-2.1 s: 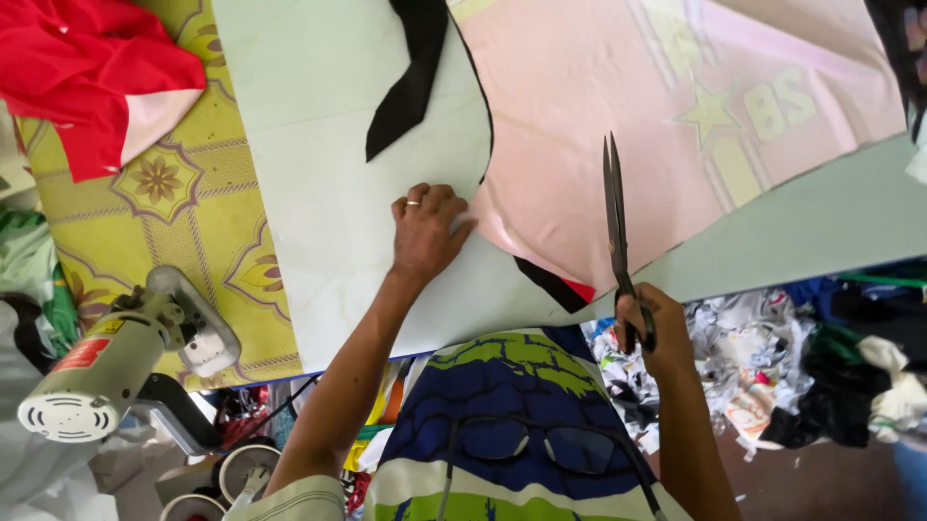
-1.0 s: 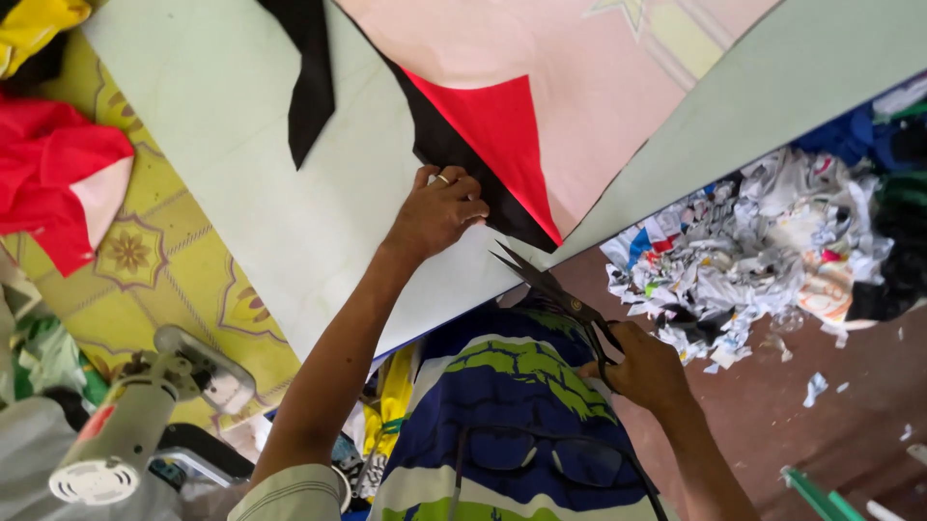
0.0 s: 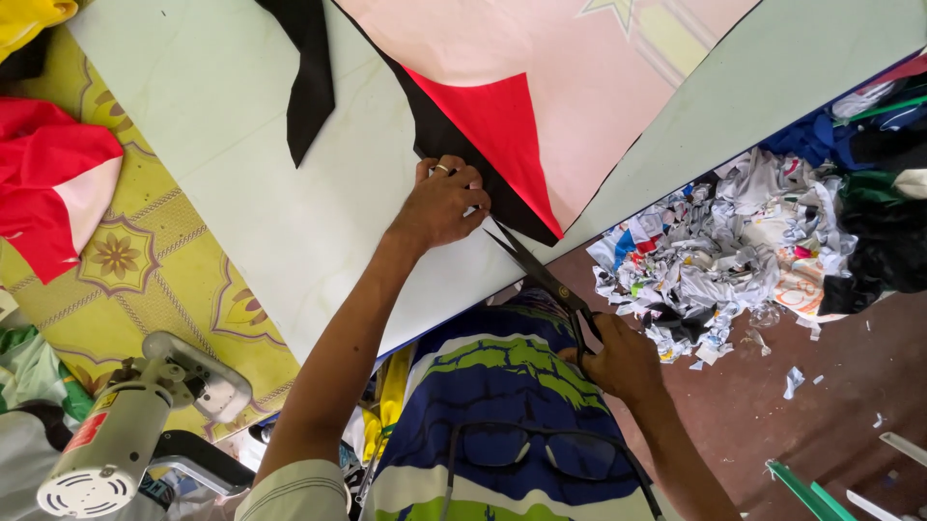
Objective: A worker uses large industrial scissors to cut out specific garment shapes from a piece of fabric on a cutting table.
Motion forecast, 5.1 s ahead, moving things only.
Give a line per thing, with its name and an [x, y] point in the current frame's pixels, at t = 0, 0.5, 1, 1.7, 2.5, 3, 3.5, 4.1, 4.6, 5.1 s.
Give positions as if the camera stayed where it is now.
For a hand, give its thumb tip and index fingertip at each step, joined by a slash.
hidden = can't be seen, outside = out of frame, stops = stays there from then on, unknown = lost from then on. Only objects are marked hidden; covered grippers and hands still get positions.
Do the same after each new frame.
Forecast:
large black tailor's scissors: [556, 289] [561, 292] [561, 284] [524, 251] [479, 229] [683, 187] [737, 82] [711, 79] [724, 42] [722, 67]
pink and red printed shorts panel: [550, 80] [550, 80] [550, 80] [550, 80] [550, 80] outside outside outside outside [525, 59]
left hand: [484, 213]/[482, 210] [484, 214]/[483, 212] [492, 195]/[496, 192] [515, 209]/[519, 182] [517, 206]/[518, 183] [530, 126]/[506, 117] [418, 218]/[403, 214] [531, 237]/[513, 247] [521, 184]/[471, 158] [456, 255]/[414, 221]
right hand: [575, 349]/[595, 328] [576, 353]/[603, 329] [560, 346]/[604, 322] [543, 302]/[560, 291] [490, 292]/[526, 267] [708, 252]/[725, 237] [767, 152]/[790, 142] [738, 139]/[766, 129] [737, 109]/[777, 95] [722, 139]/[757, 132]

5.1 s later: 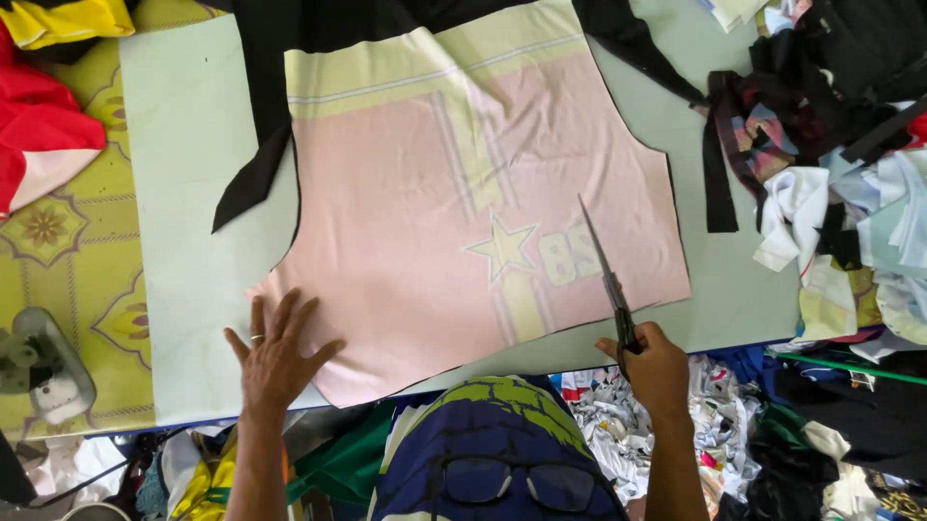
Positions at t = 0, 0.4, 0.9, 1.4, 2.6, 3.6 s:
large black tailor's scissors: [613, 287] [621, 262] [722, 152] [760, 201] [729, 86] [678, 77]
pink and red printed shorts panel: [471, 210] [440, 226] [438, 202] stops
left hand: [342, 345]/[320, 300] [293, 359]/[273, 312] [274, 156]/[238, 133] [256, 115]/[244, 100] [645, 126]/[630, 103] [637, 136]/[631, 109]
right hand: [594, 344]/[625, 350] [602, 320]/[636, 322] [712, 205]/[757, 202] [793, 267]/[836, 265] [799, 102]/[794, 91] [726, 92]/[735, 78]

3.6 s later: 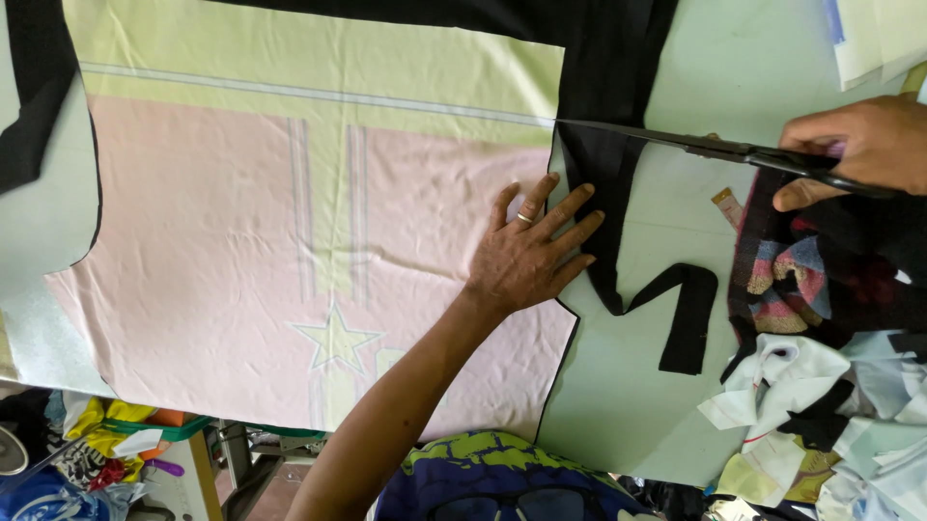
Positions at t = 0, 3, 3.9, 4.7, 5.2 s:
large black tailor's scissors: [720, 149] [677, 132] hidden [560, 104] [509, 102]
left hand: [595, 255]/[600, 215] [75, 97]/[60, 62] [77, 91]/[93, 103] [73, 87]/[61, 75] [74, 90]/[35, 56]
right hand: [768, 208]/[798, 184] [740, 199]/[753, 162] unknown

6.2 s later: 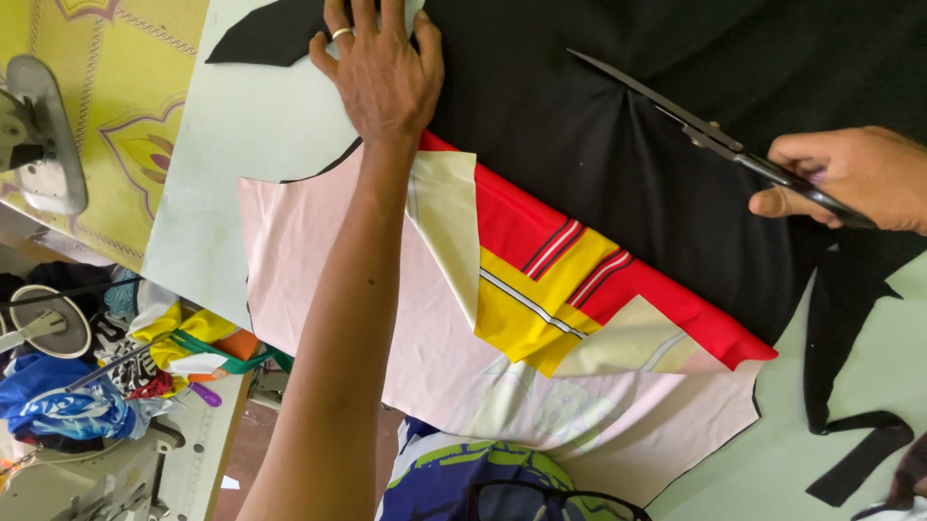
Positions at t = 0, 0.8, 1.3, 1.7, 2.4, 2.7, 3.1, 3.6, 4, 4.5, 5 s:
large black tailor's scissors: [713, 137] [647, 91] [601, 60] [555, 37] [523, 19] [478, 43] [376, 186] [322, 154] [319, 171] [612, 394] [687, 419]
pink and red printed shorts panel: [504, 330] [504, 330] [504, 330] [504, 330] [504, 330] [504, 330] [504, 330] [504, 330] [504, 330] [472, 308] [425, 304]
black fabric shorts panel: [616, 166] [616, 166] [616, 166] [616, 166] [616, 166] [616, 166] [616, 166] [616, 166] [616, 166] [596, 151] [530, 163]
pointed black fabric scrap: [271, 35] [271, 35] [271, 35] [271, 35] [271, 35] [271, 35] [293, 28] [308, 28] [275, 34] [280, 93] [280, 93]
left hand: [417, 21]/outside [416, 20]/outside [416, 21]/[395, 14] [416, 21]/[395, 14] [399, 23]/[398, 33] [385, 33]/outside [354, 60]/outside [350, 65]/[373, 2] [313, 87]/[313, 13] [378, 265]/[357, 209] [327, 272]/[303, 211]
right hand: [746, 205]/[794, 204] [674, 158]/[732, 159] [627, 131]/[701, 121] [579, 108]/[651, 95] [505, 69]/[572, 56] [463, 106]/[526, 123] [365, 216]/[391, 262] [296, 163]/[318, 222] [309, 184]/[331, 245] [570, 430]/[562, 447] [636, 446]/[643, 470]

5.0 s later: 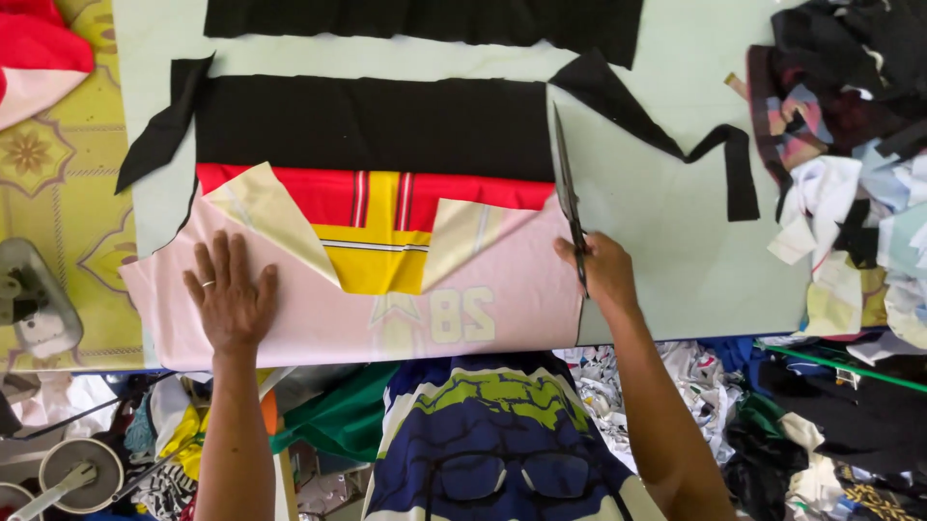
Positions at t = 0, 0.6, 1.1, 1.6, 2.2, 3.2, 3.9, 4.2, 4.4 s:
large black tailor's scissors: [569, 200] [585, 168] [611, 161] [683, 149] [627, 76] [594, 71] [541, 69] [540, 75] [530, 83]
long bent black fabric strip: [669, 145] [669, 145] [672, 146] [650, 125] [741, 125] stops
left hand: [274, 265]/[238, 236] [276, 266]/[239, 236] [357, 229]/[321, 198] [510, 209]/[480, 166] [508, 206]/[476, 169] [509, 204]/[476, 168] stops
right hand: [555, 242]/[578, 263] [568, 215]/[596, 230] [601, 197]/[624, 219] [691, 201]/[736, 195] [664, 118]/[702, 84] [623, 109]/[655, 88] [574, 115]/[610, 77] [569, 116]/[610, 80] [560, 129]/[593, 105]

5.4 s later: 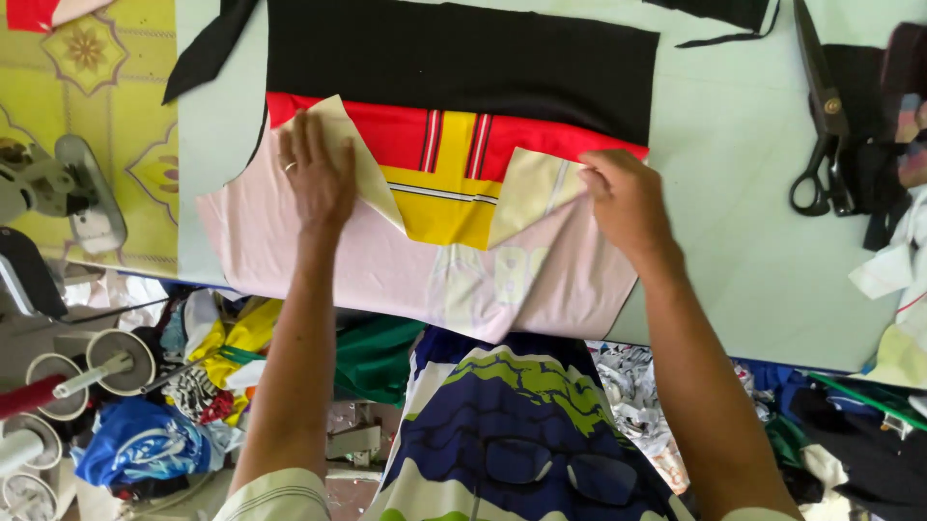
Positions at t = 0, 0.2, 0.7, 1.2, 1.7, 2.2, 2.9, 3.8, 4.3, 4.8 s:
pink and red printed shorts panel: [435, 224] [420, 224] [417, 203] [437, 162] [454, 170] [425, 155] [379, 134] [558, 118] [530, 125] [537, 130]
black fabric shorts panel: [461, 61] [461, 61] [461, 61] [497, 96] [533, 131] [570, 165] [487, 180] [658, 67] [668, 59] [668, 59]
dark patterned fabric scrap: [910, 130] [910, 130] [910, 130] [910, 130] [910, 130] [910, 130] [910, 130] [910, 130] [921, 63] hidden
left hand: [354, 140]/[321, 111] [314, 133]/[290, 106] [256, 31]/[248, 28] [344, 91]/[330, 57] [423, 138]/[406, 93] [419, 140]/[407, 102] [490, 60]/[539, 18] outside [422, 129]/[411, 125] [467, 168]/[456, 161]
right hand: [584, 175]/[580, 160] [540, 186]/[542, 159] [590, 104]/[591, 97] [650, 226]/[667, 227] [642, 274]/[656, 284] [507, 225]/[514, 206] [516, 236]/[530, 213] [784, 57]/[803, 30] [882, 94]/[879, 81] unknown

